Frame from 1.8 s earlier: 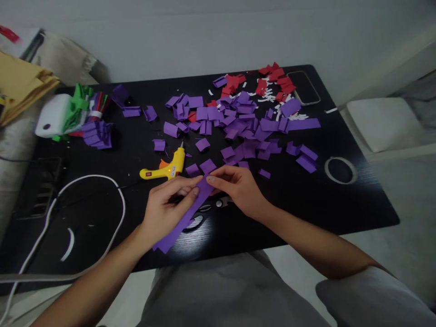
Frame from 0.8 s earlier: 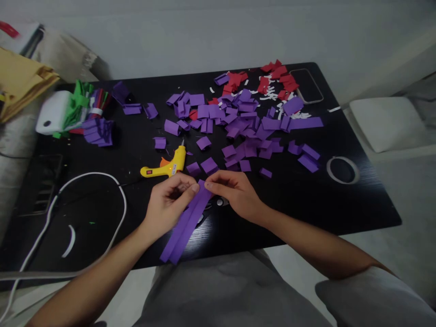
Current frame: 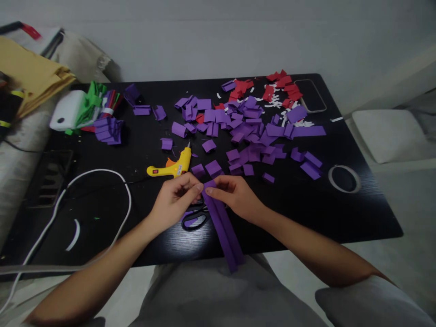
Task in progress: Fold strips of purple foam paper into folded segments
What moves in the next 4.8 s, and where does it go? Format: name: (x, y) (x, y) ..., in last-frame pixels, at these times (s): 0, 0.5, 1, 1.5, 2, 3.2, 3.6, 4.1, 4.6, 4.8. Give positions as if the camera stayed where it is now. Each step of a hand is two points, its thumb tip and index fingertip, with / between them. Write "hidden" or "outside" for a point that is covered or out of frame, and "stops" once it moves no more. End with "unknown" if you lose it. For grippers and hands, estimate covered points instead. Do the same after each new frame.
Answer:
long purple foam paper strip: (222, 224) (222, 215) (221, 209) (197, 210) (181, 226) (193, 239) (195, 233) stops
black-handled scissors: (206, 210) (206, 210) (206, 210) (206, 210) (228, 192) (244, 184) stops
left hand: (205, 185)/(201, 195) (193, 178)/(191, 187) (191, 176)/(188, 184) (155, 198)/(152, 210) (144, 230)/(142, 226) (183, 237)/(190, 235) (185, 228)/(190, 230) stops
right hand: (203, 192)/(206, 193) (202, 191)/(202, 195) (199, 196)/(203, 203) (208, 217)/(216, 223) (228, 217)/(216, 206) (201, 232)/(195, 231) (200, 223)/(197, 225) (197, 229)/(197, 226) (194, 224)/(197, 228) (195, 224)/(196, 228)

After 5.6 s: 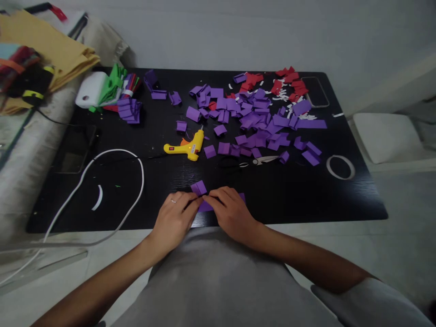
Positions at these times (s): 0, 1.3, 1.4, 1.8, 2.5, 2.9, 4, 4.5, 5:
long purple foam paper strip: (205, 204) (208, 204) (208, 203) (208, 204) (201, 216) (205, 197) (221, 186) (228, 193) (234, 200)
left hand: (196, 204)/(203, 200) (209, 222)/(208, 202) (205, 223)/(204, 202) (201, 224)/(202, 205) (186, 216)/(184, 209) (189, 192)/(187, 188) (204, 159)/(201, 166) (206, 173)/(201, 178) (187, 170)/(182, 177)
right hand: (213, 202)/(202, 198) (225, 220)/(218, 202) (228, 220)/(222, 202) (229, 219)/(222, 201) (214, 212)/(212, 209) (216, 200)/(212, 190) (202, 173)/(202, 178) (206, 181)/(208, 186) (210, 190)/(214, 196)

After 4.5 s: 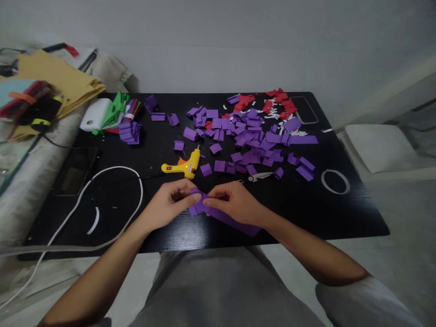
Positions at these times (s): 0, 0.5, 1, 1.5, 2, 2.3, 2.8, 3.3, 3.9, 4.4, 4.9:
long purple foam paper strip: (224, 214) (230, 221) (224, 222) (219, 224) (213, 228) (210, 232) (208, 244) (208, 250) (212, 258) (206, 254) (202, 240)
left hand: (202, 194)/(198, 199) (184, 191)/(179, 198) (201, 209)/(197, 215) (192, 210)/(187, 218) (204, 218)/(209, 220) (204, 225)/(208, 228) (204, 234)/(206, 237) (202, 251)/(205, 250) (199, 261)/(198, 263) (187, 257)/(181, 258) (187, 240)/(179, 247)
right hand: (202, 202)/(204, 207) (206, 211)/(210, 217) (205, 217)/(208, 222) (210, 223)/(213, 229) (207, 225)/(208, 233) (208, 229)/(209, 237) (206, 240)/(211, 247) (204, 249)/(209, 257) (212, 260)/(219, 269) (235, 255)/(240, 262) (239, 242)/(243, 245)

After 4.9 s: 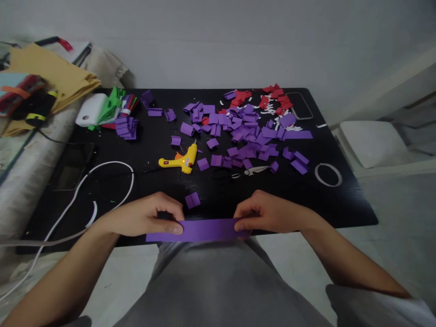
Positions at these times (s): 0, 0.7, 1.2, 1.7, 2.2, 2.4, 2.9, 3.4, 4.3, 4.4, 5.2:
long purple foam paper strip: (199, 230) (192, 208) (192, 152) (211, 154) (208, 163) (208, 158) (205, 152) (220, 196) (197, 197) (195, 197) (184, 200)
left hand: (184, 230)/(177, 236) (178, 211)/(176, 219) (183, 167)/(181, 169) (191, 172)/(194, 169) (185, 170)/(189, 160) (166, 155)/(165, 134) (181, 155)/(180, 160) (194, 176)/(197, 172) (203, 165)/(200, 176) (205, 166)/(203, 175) (212, 174)/(207, 187)
right hand: (234, 231)/(238, 234) (251, 206)/(242, 183) (277, 163)/(247, 206) (228, 170)/(229, 186) (219, 158)/(222, 183) (224, 155)/(223, 179) (229, 154)/(231, 161) (203, 177)/(199, 175) (209, 167)/(212, 169) (209, 167)/(212, 169) (209, 179)/(207, 175)

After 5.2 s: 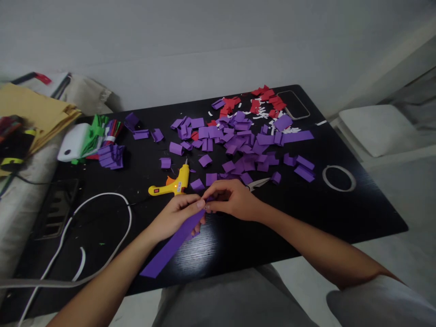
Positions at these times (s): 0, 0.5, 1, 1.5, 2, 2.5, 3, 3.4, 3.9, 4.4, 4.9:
long purple foam paper strip: (177, 239) (178, 230) (179, 236) (182, 240) (175, 241) (176, 239) (178, 242) (179, 241) (183, 240) (184, 230) (188, 216)
left hand: (206, 201)/(204, 214) (205, 202)/(204, 212) (206, 202)/(202, 214) (201, 198)/(198, 205) (200, 200)/(197, 207) (202, 202)/(200, 207) (202, 207)/(198, 210) (200, 202)/(197, 206) (200, 200)/(200, 210) (206, 201)/(201, 208) (204, 200)/(201, 206)
right hand: (203, 208)/(202, 202) (210, 193)/(205, 193) (205, 195)/(207, 192) (203, 203)/(203, 196) (201, 208)/(201, 199) (203, 206)/(201, 204) (202, 208)/(200, 206) (199, 215)/(203, 206) (202, 207)/(206, 209) (205, 199)/(211, 199) (207, 185)/(213, 188)

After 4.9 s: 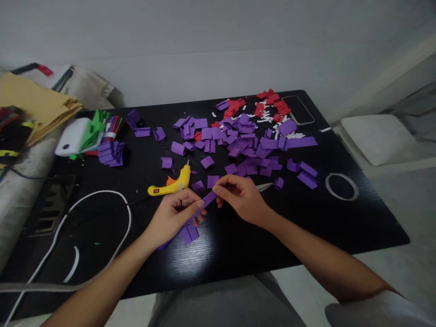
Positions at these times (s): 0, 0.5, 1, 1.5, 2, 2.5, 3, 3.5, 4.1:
right hand: (210, 188)/(215, 191) (207, 197)/(212, 196) (203, 202)/(208, 200) (203, 200)/(208, 200) (206, 198)/(209, 197) (205, 202)/(206, 199) (206, 198)/(208, 197) (206, 196)/(204, 197) (202, 203)/(206, 203)

